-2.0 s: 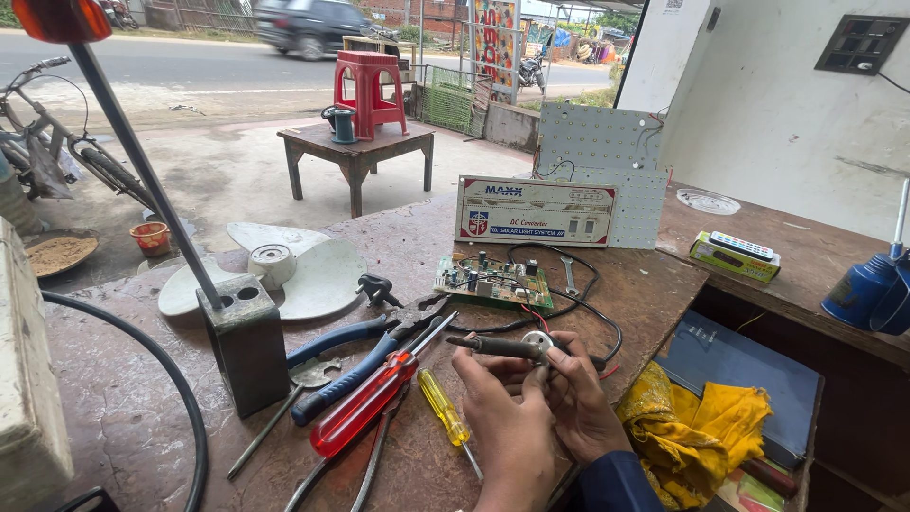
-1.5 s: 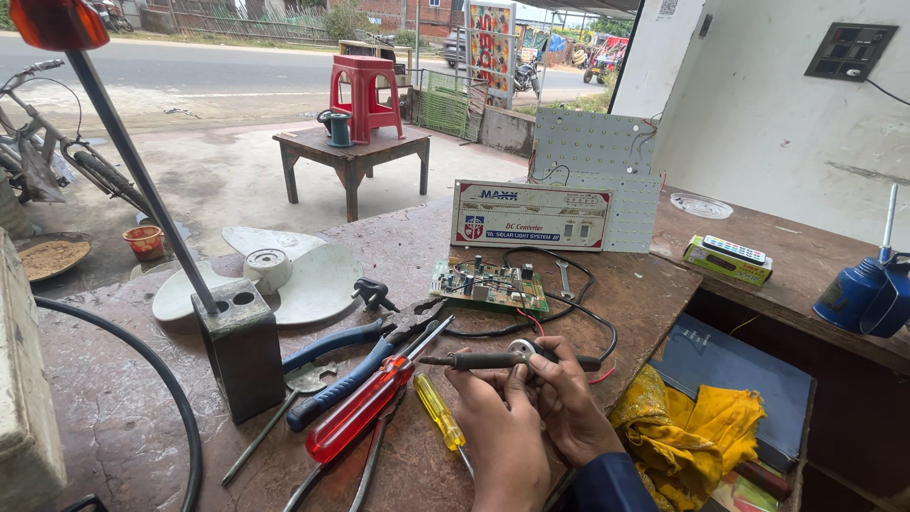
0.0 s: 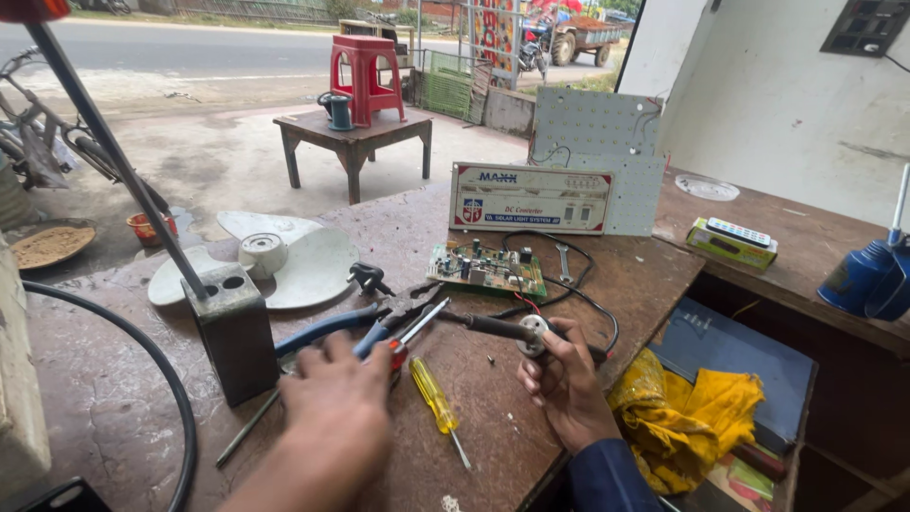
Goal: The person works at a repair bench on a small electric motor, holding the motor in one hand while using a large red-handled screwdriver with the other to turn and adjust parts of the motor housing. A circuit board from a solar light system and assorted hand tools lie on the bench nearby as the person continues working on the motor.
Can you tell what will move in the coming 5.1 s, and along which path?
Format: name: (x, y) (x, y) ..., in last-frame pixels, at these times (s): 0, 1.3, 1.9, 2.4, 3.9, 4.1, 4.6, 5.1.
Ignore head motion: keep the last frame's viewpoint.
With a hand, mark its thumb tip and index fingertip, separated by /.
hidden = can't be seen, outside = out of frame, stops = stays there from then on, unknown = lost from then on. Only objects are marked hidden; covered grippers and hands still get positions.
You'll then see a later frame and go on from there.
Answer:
large red-handled screwdriver: (390, 356) (392, 366) (398, 373) (399, 375) (391, 349) (389, 347) (398, 344) (387, 347)
left hand: (361, 426)/(371, 355) (296, 365)/(302, 376) (290, 366)/(304, 382) (282, 370)/(301, 384) (287, 358)/(275, 336) (294, 344)/(285, 329) (314, 358)/(292, 313) (289, 339)/(292, 327)

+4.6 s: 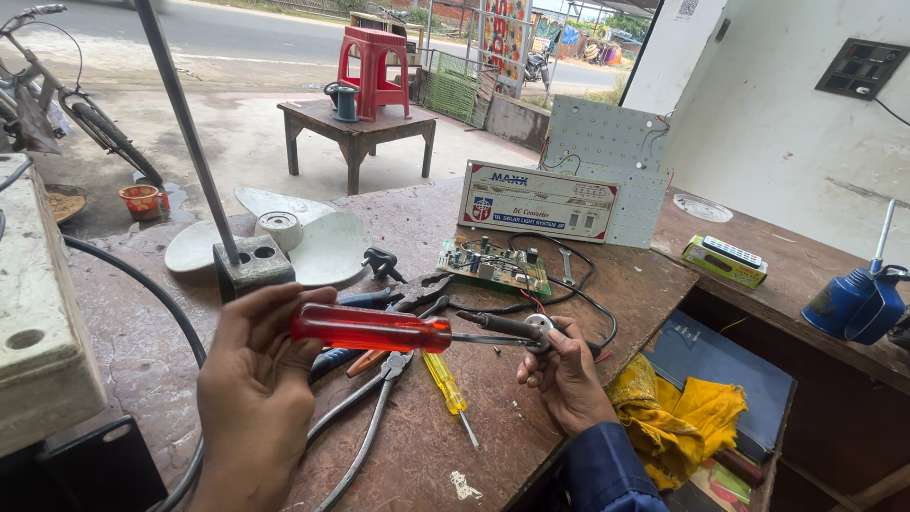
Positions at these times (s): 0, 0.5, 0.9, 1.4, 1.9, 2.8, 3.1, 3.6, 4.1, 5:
large red-handled screwdriver: (404, 331) (390, 334) (388, 327) (385, 334) (384, 328) (382, 333) (383, 338) (379, 335) (380, 339) (384, 333)
small round electric motor: (537, 331) (529, 332) (523, 333) (522, 329) (518, 333) stops
dark soldering iron: (518, 329) (509, 329) (503, 331) (500, 327) (498, 329) (492, 334) stops
left hand: (320, 338)/(301, 293) (295, 319)/(296, 307) (286, 327)/(284, 297) (291, 335)/(278, 304) (284, 319)/(284, 303) (288, 319)/(288, 310) (286, 324)/(290, 323) (285, 328)/(280, 313) (291, 338)/(277, 315) (298, 335)/(288, 298)
right hand: (553, 328)/(542, 325) (543, 327)/(535, 327) (539, 326)/(528, 326) (535, 324)/(530, 323) (534, 324)/(524, 326) (528, 329)/(521, 329) stops

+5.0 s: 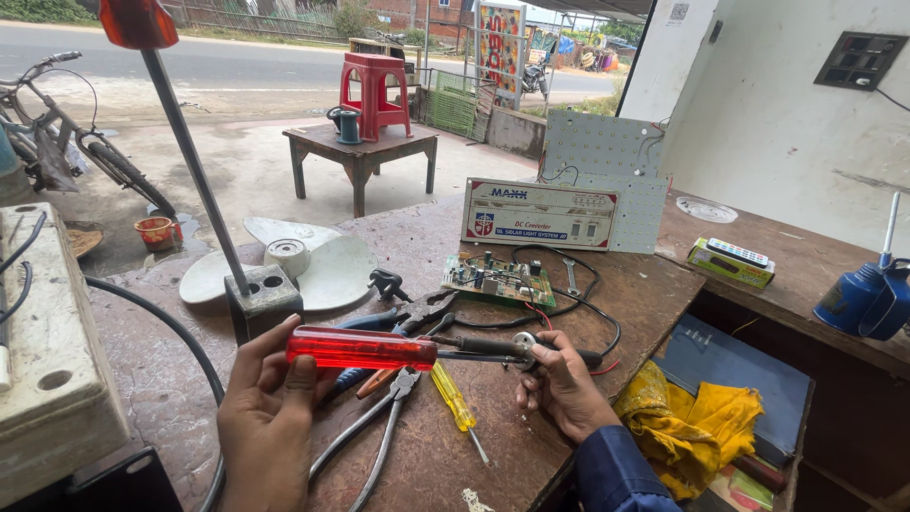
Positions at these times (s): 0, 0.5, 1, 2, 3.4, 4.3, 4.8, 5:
left hand: (310, 358)/(298, 322) (293, 352)/(292, 343) (306, 351)/(302, 326) (312, 346)/(300, 319) (307, 362)/(292, 327) (304, 360)/(298, 333) (312, 381)/(294, 316) (313, 371)/(291, 318)

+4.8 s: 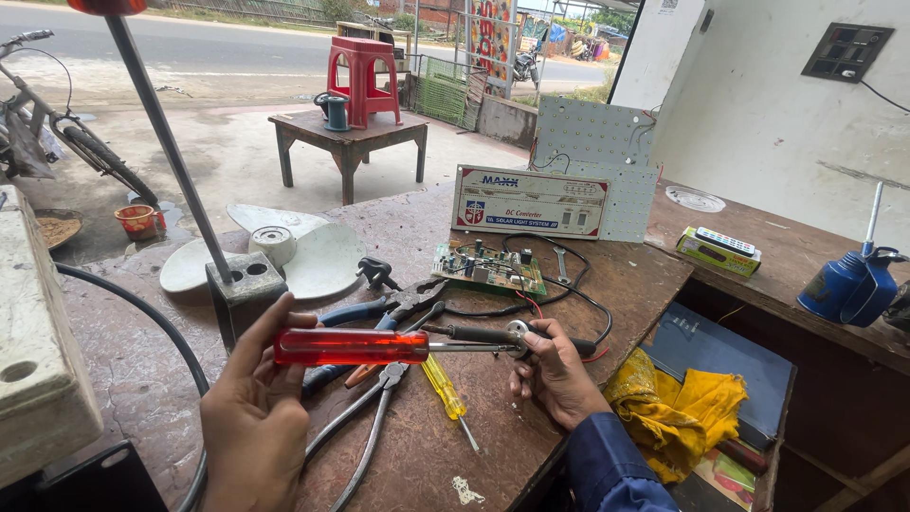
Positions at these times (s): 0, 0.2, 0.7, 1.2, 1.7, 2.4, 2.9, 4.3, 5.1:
left hand: (300, 371)/(281, 305) (301, 361)/(278, 308) (288, 332)/(289, 342) (297, 353)/(288, 313) (292, 343)/(280, 324) (290, 345)/(287, 315) (285, 340)/(288, 327) (290, 341)/(289, 334) (278, 343)/(280, 354)

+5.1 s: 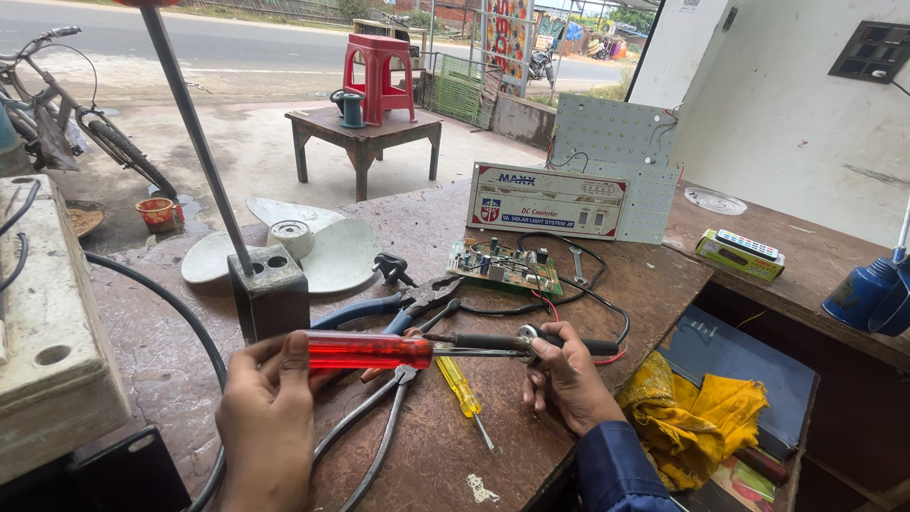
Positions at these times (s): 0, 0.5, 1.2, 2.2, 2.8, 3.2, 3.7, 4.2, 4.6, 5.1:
large red-handled screwdriver: (394, 351) (394, 348) (395, 349) (398, 349) (398, 354) (395, 347) (401, 341) (415, 348) (397, 349) (394, 358)
left hand: (293, 336)/(295, 347) (309, 355)/(306, 324) (308, 358)/(286, 329) (300, 337)/(301, 324) (320, 375)/(318, 318) (300, 327)/(298, 316) (319, 345)/(302, 302) (324, 364)/(326, 293) (304, 330)/(292, 301) (308, 343)/(299, 317)

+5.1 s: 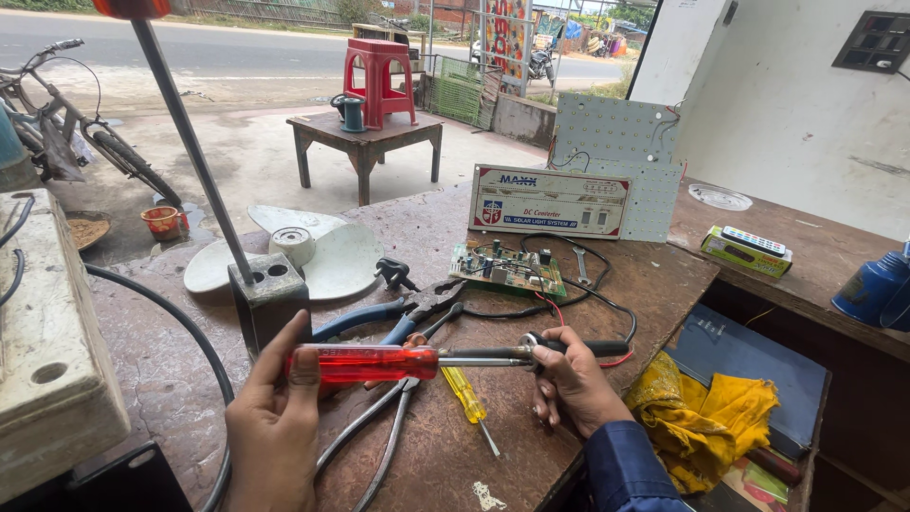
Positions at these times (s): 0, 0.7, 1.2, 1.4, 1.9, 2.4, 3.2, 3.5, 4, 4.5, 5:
left hand: (312, 350)/(303, 324) (329, 354)/(314, 336) (327, 371)/(317, 326) (319, 364)/(315, 337) (322, 337)/(334, 365) (318, 334)/(329, 381) (332, 360)/(306, 310) (327, 341)/(315, 342) (322, 331)/(332, 372) (335, 356)/(338, 338) (317, 341)/(324, 334)
right hand: (536, 347)/(538, 343) (553, 342)/(547, 342) (555, 342)/(547, 342) (558, 341)/(549, 341) (552, 343)/(545, 339) (544, 346)/(541, 341) (554, 343)/(547, 341) stops

